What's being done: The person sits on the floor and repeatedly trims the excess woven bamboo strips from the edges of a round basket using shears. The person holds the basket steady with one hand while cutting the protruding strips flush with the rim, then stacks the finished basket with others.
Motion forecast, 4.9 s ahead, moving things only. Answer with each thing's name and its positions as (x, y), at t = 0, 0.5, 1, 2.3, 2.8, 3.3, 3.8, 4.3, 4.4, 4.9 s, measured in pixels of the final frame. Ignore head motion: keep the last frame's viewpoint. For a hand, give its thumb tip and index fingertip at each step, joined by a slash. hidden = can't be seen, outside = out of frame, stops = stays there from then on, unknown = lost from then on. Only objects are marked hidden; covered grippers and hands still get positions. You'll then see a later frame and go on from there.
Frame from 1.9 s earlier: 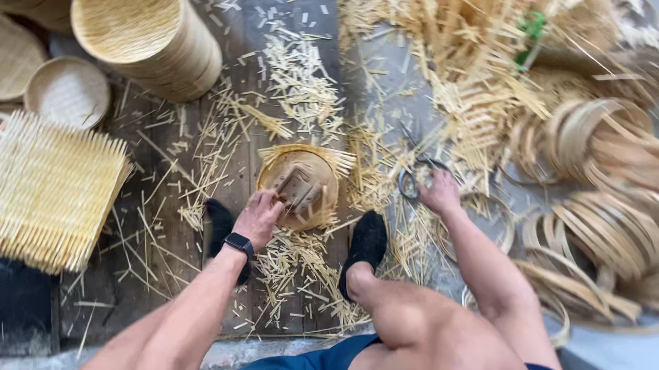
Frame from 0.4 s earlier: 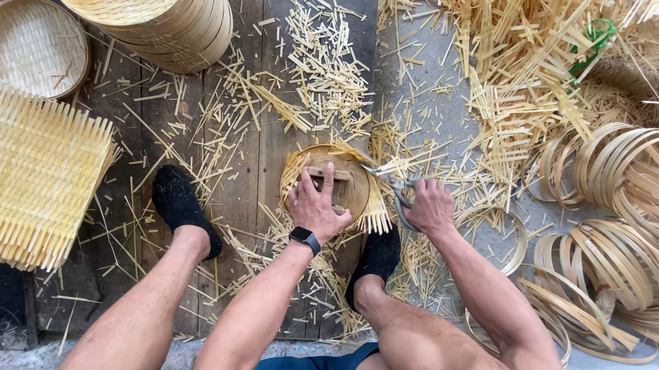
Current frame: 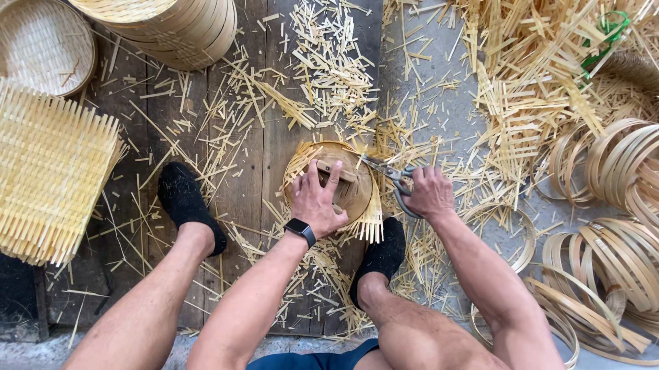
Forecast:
large metal shears: (394, 176) (387, 169) (380, 166) (381, 176) (392, 179) (387, 176) (378, 174) (380, 174) (386, 175) (394, 175)
round wooden mold with handle: (333, 184) (332, 191) (331, 185) (326, 191) (325, 192) (321, 190) (327, 195) stops
round woven bamboo basket: (333, 185) (331, 192) (329, 185) (325, 190) (324, 191) (322, 190) (327, 194) stops
left hand: (341, 214)/(341, 161) (325, 215)/(351, 170) (353, 195)/(313, 157) (346, 207)/(309, 164) (331, 222)/(332, 164) (353, 210)/(338, 168) (338, 225)/(355, 187) (328, 228)/(353, 206) (337, 223)/(357, 198) (343, 221)/(335, 171)
right hand: (400, 184)/(416, 177) (398, 183)/(414, 169) (392, 184)/(413, 170) (399, 178)/(404, 163) (399, 177)/(406, 174) (389, 181)/(407, 170) (389, 179)/(408, 167) (400, 169)/(401, 163) (399, 176)/(406, 173) (399, 175)/(408, 175)

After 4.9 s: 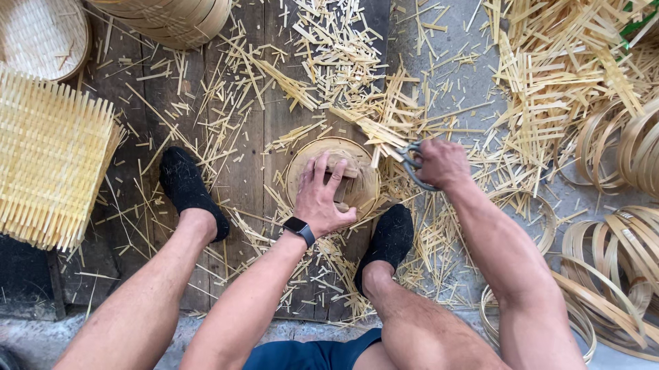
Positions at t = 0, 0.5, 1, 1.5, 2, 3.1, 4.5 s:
large metal shears: (410, 160) (476, 141) stops
round wooden mold with handle: (333, 183) (336, 183) (339, 188) (332, 195) (334, 175) (370, 183) (416, 150)
round woven bamboo basket: (333, 183) (337, 182) (340, 187) (333, 195) (335, 174) (323, 166) outside
left hand: (354, 209)/(346, 158) (354, 143)/(347, 124) (364, 145)/(359, 139) (300, 177)/(293, 170) (306, 201)/(311, 201) (280, 138)/(296, 152) outside
right hand: (416, 160)/(425, 160) (393, 183)/(401, 173) (378, 181)/(384, 181) (375, 194)/(379, 189) (371, 203)/(367, 201) (383, 206)/(404, 154) (415, 175)/(455, 146)

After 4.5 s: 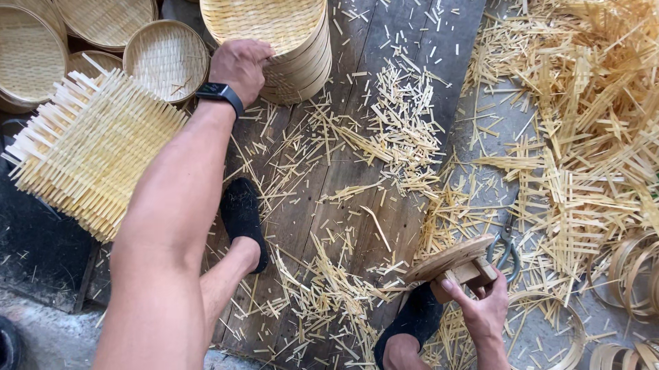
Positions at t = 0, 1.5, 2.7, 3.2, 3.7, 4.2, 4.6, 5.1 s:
round wooden mold with handle: (453, 262) (388, 268) hidden hidden hidden hidden hidden hidden
woven bamboo mat for a basket: (95, 149) (365, 169) (377, 234) (380, 242) stops
thin bamboo hoop: (541, 334) (541, 334) (541, 334) outside outside (483, 311) (394, 298) (382, 261)
left hand: (259, 53)/(271, 52) (313, 268)/(336, 258) (345, 234)/(334, 210) (327, 221)/(304, 192) (301, 214)/(276, 187) (390, 251)/(410, 265) (334, 235)/(328, 259) (323, 226)/(330, 230)
right hand: (445, 283)/(484, 266) (422, 283)/(414, 276) (477, 317)/(487, 316) outside outside (629, 357)/(582, 349) (494, 294)/(491, 332) (440, 283)/(445, 272)

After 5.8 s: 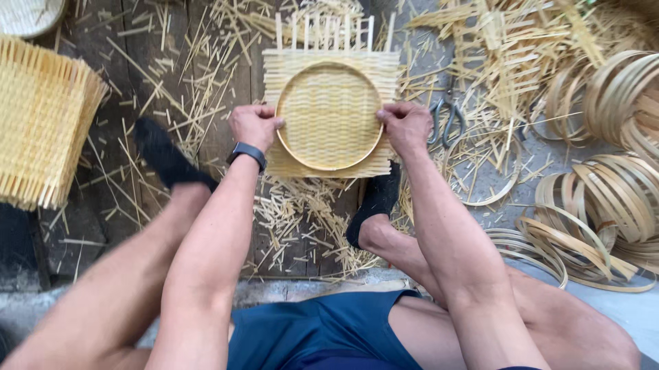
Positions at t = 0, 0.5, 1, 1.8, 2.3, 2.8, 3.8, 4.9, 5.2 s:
large metal shears: (447, 108) (447, 108) (447, 108) (447, 108) (447, 108) (447, 108) (453, 121) (400, 122) (399, 124)
woven bamboo mat for a basket: (329, 111) (329, 111) (329, 111) (360, 110) (352, 118) (347, 124) (334, 134) (334, 133) (339, 139)
thin bamboo hoop: (329, 115) (341, 125) (338, 127) (367, 118) (366, 120) (352, 123) hidden hidden hidden
left hand: (282, 121)/(276, 111) (290, 120)/(282, 112) (289, 110)/(284, 106) (357, 62)/(352, 63) (355, 58)/(354, 61) (350, 64)/(341, 77) (363, 139)/(319, 96) (355, 152)/(350, 122) (355, 160)/(359, 130)
right hand: (380, 115)/(385, 109) (388, 117)/(394, 116) (385, 114)/(389, 110) (329, 146)/(325, 123) (373, 84)/(371, 63) (382, 74)/(378, 74) (441, 141)/(462, 127) (402, 131)/(418, 122) (410, 129)/(417, 126)

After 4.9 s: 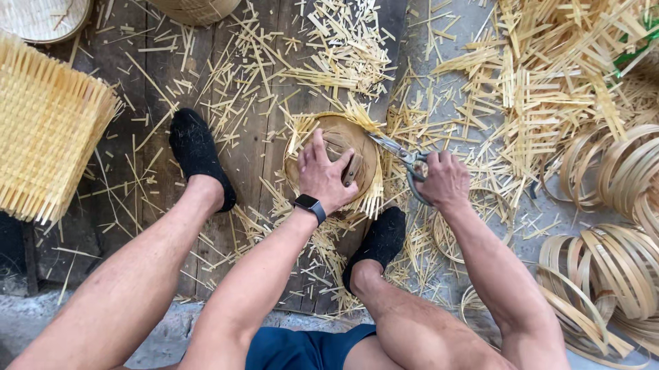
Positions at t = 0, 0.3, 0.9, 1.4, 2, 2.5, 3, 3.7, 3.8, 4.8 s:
large metal shears: (408, 159) (408, 160) (401, 144) (414, 161) (412, 154) (405, 149) (416, 154) (408, 144) (412, 144) (415, 149)
round wooden mold with handle: (336, 159) (340, 165) (346, 157) (346, 162) (344, 170) (344, 165) (339, 163) (347, 158) (347, 156) (343, 161)
left hand: (353, 186)/(353, 154) (350, 194)/(361, 164) (363, 174)/(333, 127) (347, 193)/(357, 138) (339, 198)/(369, 150) (362, 183)/(327, 125) (350, 194)/(353, 129) (361, 182)/(358, 126) (358, 184)/(361, 129) (329, 193)/(370, 162)
right hand: (409, 169)/(427, 162) (418, 168)/(427, 165) (414, 163)/(432, 153) (411, 159)/(428, 162) (408, 169)/(432, 157) (429, 155)/(430, 153) (424, 158)/(428, 158) (425, 152)/(432, 148) (424, 153)/(431, 152) (406, 158)/(426, 140)

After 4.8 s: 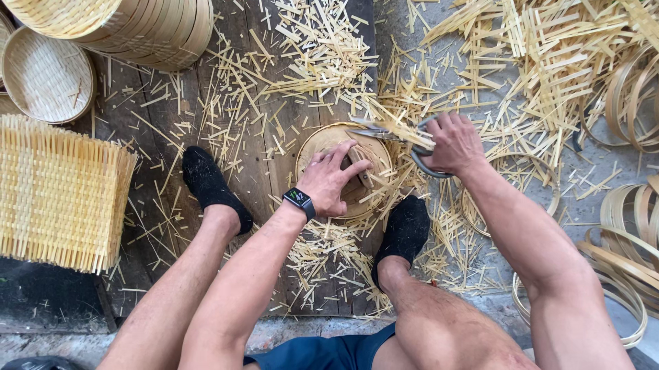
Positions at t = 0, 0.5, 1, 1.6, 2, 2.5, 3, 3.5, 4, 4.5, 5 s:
large metal shears: (410, 141) (433, 126) (481, 112) stops
round wooden mold with handle: (344, 171) (342, 175) (343, 172) (351, 180) (346, 177) (351, 164) (335, 172) (354, 165) (426, 169) (429, 168) (427, 161)
woven bamboo mat for a basket: (344, 171) (342, 175) (344, 171) (352, 179) (346, 177) (351, 165) (333, 172) (344, 151) (309, 168) (308, 96) outside
left hand: (338, 205)/(369, 165) (343, 204)/(372, 175) (320, 135)/(310, 129) (357, 131)/(351, 129) (307, 160)/(302, 155) (319, 188)/(324, 188) (306, 191)/(308, 190) (321, 169)/(325, 141) (326, 161)/(305, 145) (296, 153)/(307, 143) (116, 24)/(120, 21)
right hand: (414, 149)/(430, 126) (441, 130)/(454, 129) (393, 189)/(400, 163) (387, 166)/(390, 165) (385, 190)/(384, 187) (387, 194)/(383, 193) (364, 212)/(401, 145) (375, 167)/(375, 156) (468, 173)/(445, 155) (462, 170)/(440, 157) (459, 164)/(440, 155)

